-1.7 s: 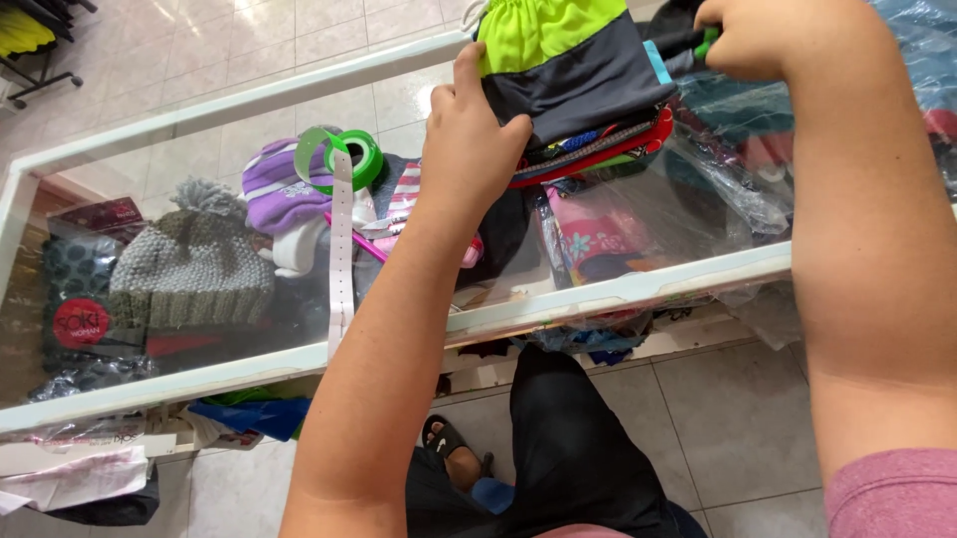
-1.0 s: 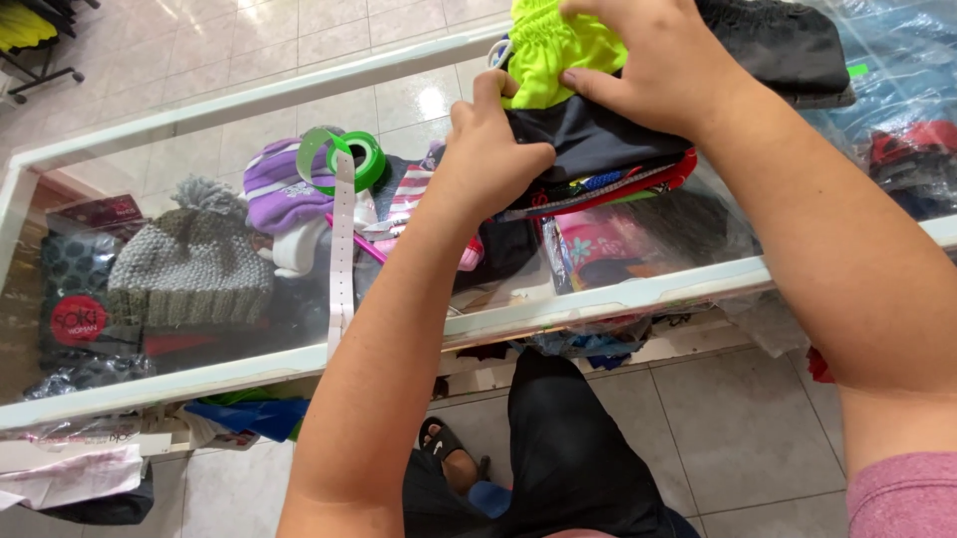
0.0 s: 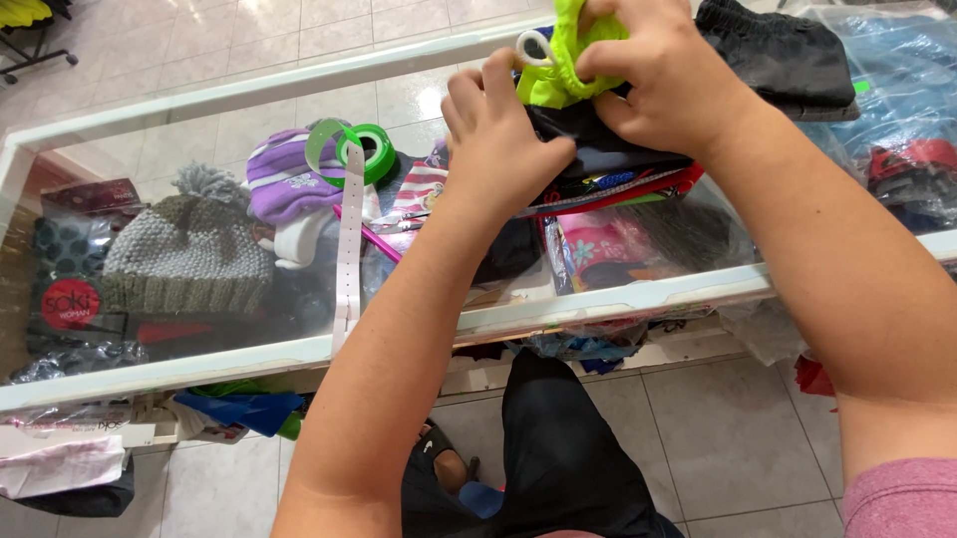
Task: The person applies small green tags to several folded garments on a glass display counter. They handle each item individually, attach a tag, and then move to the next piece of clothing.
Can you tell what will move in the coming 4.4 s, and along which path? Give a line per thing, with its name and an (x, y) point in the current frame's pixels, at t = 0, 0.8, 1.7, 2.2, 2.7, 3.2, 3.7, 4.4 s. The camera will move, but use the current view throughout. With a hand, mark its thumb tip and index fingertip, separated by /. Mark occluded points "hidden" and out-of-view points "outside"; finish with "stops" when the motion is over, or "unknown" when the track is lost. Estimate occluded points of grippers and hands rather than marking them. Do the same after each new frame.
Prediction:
neon yellow and gray shorts: (591, 105) (601, 106) (606, 104) (605, 87) (590, 89) (581, 90) (587, 103) (595, 113)
left hand: (562, 141)/(526, 66) (559, 98)/(547, 86) (566, 105)/(551, 55) (531, 134)/(540, 96) (554, 127)/(551, 52) (521, 78)/(523, 40) (531, 113)/(548, 60) (547, 136)/(552, 76)
right hand: (609, 92)/(585, 76) (577, 51)/(630, 49) (629, 54)/(618, 24) (620, 36)/(667, 29) (577, 100)/(598, 41) (593, 128)/(582, 121) (595, 79)/(622, 39) (627, 100)/(594, 47)

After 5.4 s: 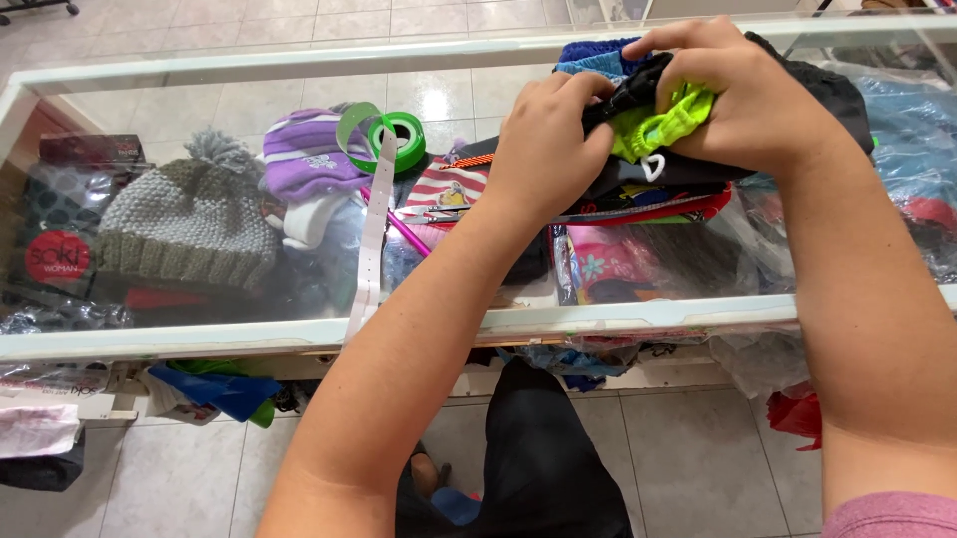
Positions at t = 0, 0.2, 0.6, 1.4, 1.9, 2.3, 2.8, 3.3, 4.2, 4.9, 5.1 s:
neon yellow and gray shorts: (658, 138) (659, 134) (665, 151) (664, 140) (642, 164) (670, 167) stops
black cartoon-print shorts with red trim: (625, 102) (629, 107) (627, 136) (641, 112) (639, 106) (648, 93) (650, 100) (649, 109) (646, 109) (641, 115) (636, 113)
left hand: (601, 123)/(608, 91) (606, 116)/(628, 99) (571, 115)/(571, 71) (634, 115)/(628, 104) (600, 112)/(601, 104) (609, 109)/(620, 109) (623, 122)/(628, 129) (625, 142)/(601, 147) (609, 140)/(601, 132) (611, 122)/(602, 126) (603, 109)/(610, 122)
right hand: (660, 128)/(666, 112) (655, 119)/(664, 62) (679, 136)/(656, 121) (653, 112)/(642, 90) (633, 126)/(628, 101) (673, 73)/(661, 64) (661, 105)/(652, 73) (690, 75)/(670, 70) (689, 72)/(660, 78) (669, 94)/(637, 95) (667, 94)/(626, 101)

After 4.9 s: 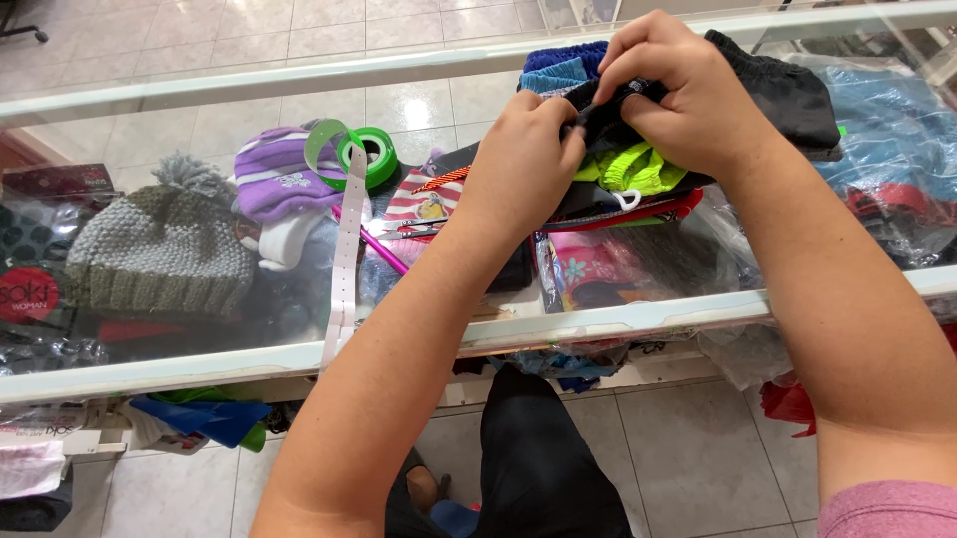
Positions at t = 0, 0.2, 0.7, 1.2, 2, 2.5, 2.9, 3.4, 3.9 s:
black cartoon-print shorts with red trim: (606, 120) (600, 118) (605, 113) (610, 96) (619, 106) (622, 109) (621, 103) (634, 103) (630, 110)
left hand: (579, 127)/(571, 131) (570, 114)/(579, 126) (560, 111)/(579, 118) (562, 105)/(578, 109) (597, 124)/(576, 146) (582, 132)/(569, 125) (568, 110)/(573, 111) (559, 129)/(604, 117) (583, 144)/(585, 121)
right hand: (634, 96)/(602, 99) (633, 97)/(592, 105) (624, 107)/(594, 97) (623, 103)/(612, 47) (619, 91)/(617, 64) (616, 81)/(615, 69) (619, 81)/(618, 63) (610, 89)/(617, 64) (612, 87)/(617, 64)

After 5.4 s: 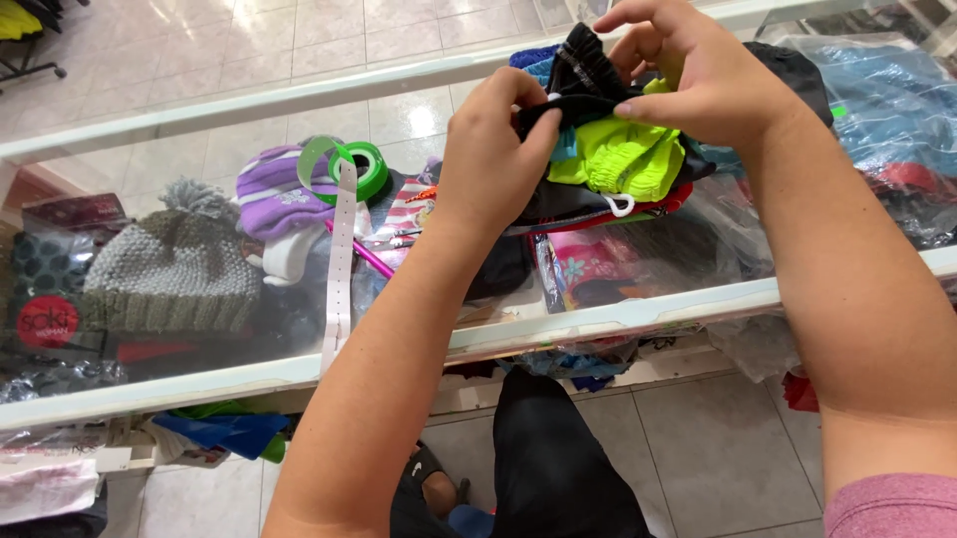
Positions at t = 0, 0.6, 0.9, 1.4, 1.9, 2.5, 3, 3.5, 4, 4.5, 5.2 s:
neon yellow and gray shorts: (625, 160) (625, 160) (634, 150) (621, 117) (596, 100) (576, 112) (672, 44) (746, 27) (693, 44) (555, 132) (692, 55)
black cartoon-print shorts with red trim: (580, 90) (589, 84) (603, 63) (603, 63) (603, 63) (603, 63) (603, 63) (604, 117) (419, 33) (462, 57) (473, 61)
left hand: (549, 114)/(538, 111) (527, 87)/(535, 77) (562, 139)/(572, 129) (555, 142)/(557, 109) (521, 86)/(522, 122) (524, 93)/(508, 85) (619, 191)/(599, 98) (566, 177)/(565, 174) (371, 53)/(379, 29) (416, 52)/(405, 12) (420, 55)/(424, 27)
right hand: (622, 110)/(599, 33) (695, 139)/(606, 43) (670, 165)/(616, 51) (632, 75)/(640, 60) (600, 128)/(606, 41) (589, 205)/(562, 128) (672, 7)/outside (675, 58)/(666, 42) (657, 100)/(643, 102) (592, 193)/(572, 168) (702, 22)/outside

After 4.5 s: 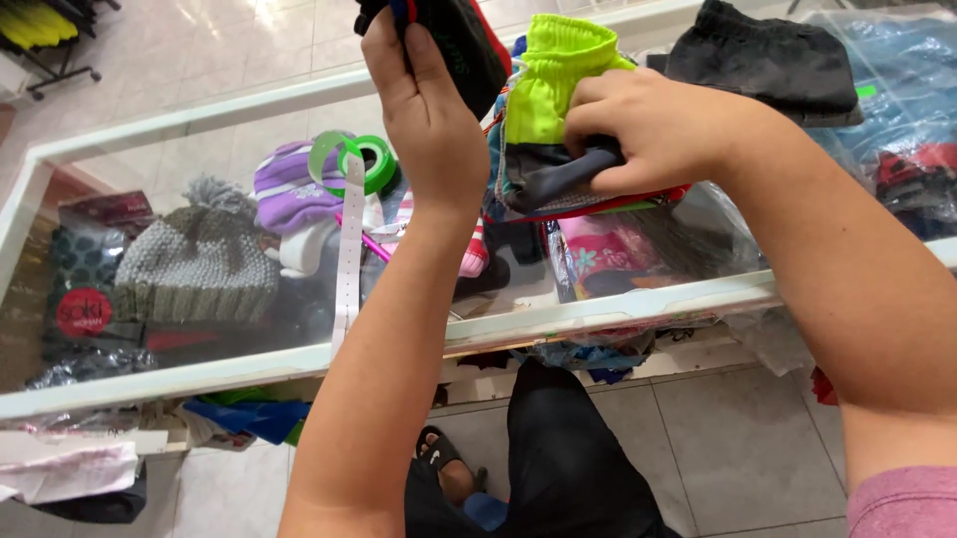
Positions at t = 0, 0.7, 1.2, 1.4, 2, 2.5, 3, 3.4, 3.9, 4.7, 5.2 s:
neon yellow and gray shorts: (561, 120) (706, 35) (895, 90) outside (922, 160) stops
black cartoon-print shorts with red trim: (456, 45) (469, 49) (453, 27) (475, 29) (446, 24) outside (494, 246) (503, 266) stops
gray checkered shorts: (584, 142) (584, 142) (584, 142) (584, 142) (576, 139) (594, 91) (608, 99) (605, 106) (595, 136) (569, 112) (574, 106)
left hand: (412, 41)/(401, 1) (416, 44)/(420, 16) (433, 50)/(434, 19) (451, 47)/(457, 21) (421, 45)/(415, 20) (420, 24)/outside (469, 315)/(475, 295) (540, 103)/(531, 84) (565, 103)/(553, 109) (509, 120)/(497, 106) (537, 131)/(544, 101)
right hand: (597, 181)/(577, 156) outside unknown

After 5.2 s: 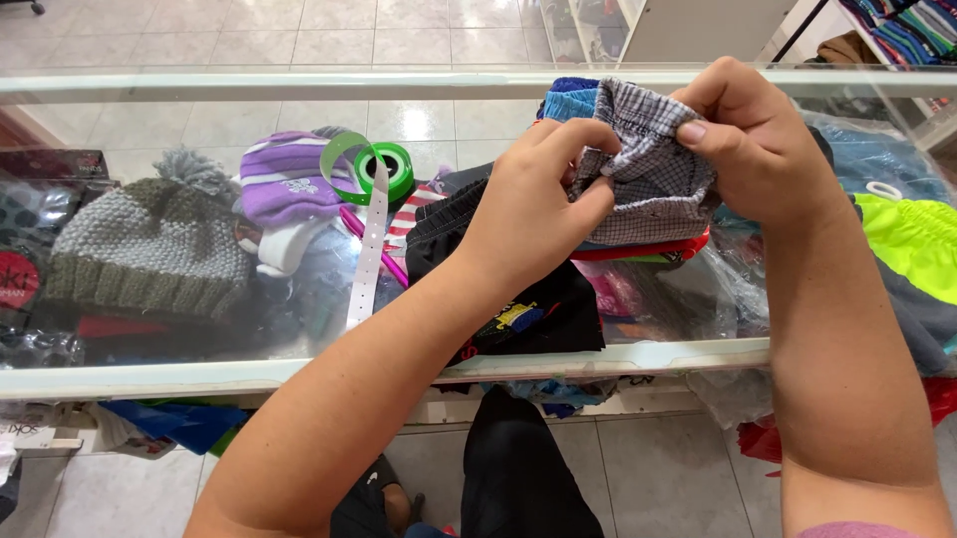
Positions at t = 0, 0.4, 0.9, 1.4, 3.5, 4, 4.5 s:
black cartoon-print shorts with red trim: (531, 306) (531, 306) (531, 306) (531, 306) (512, 327) (578, 394) (631, 407)
gray checkered shorts: (648, 167) (648, 170) (647, 171) (647, 156) (750, 346) hidden hidden
left hand: (601, 183)/(614, 156) (607, 173)/(611, 157) (600, 173)/(603, 170) (588, 145)/(596, 98) (380, 341)/(403, 316) (543, 425)/(559, 453) (535, 383)/(547, 418)
right hand: (686, 127)/(680, 118) (684, 133)/(677, 121) (681, 132)/(674, 122) (646, 174)/(639, 93) (953, 116)/(880, 108) unknown

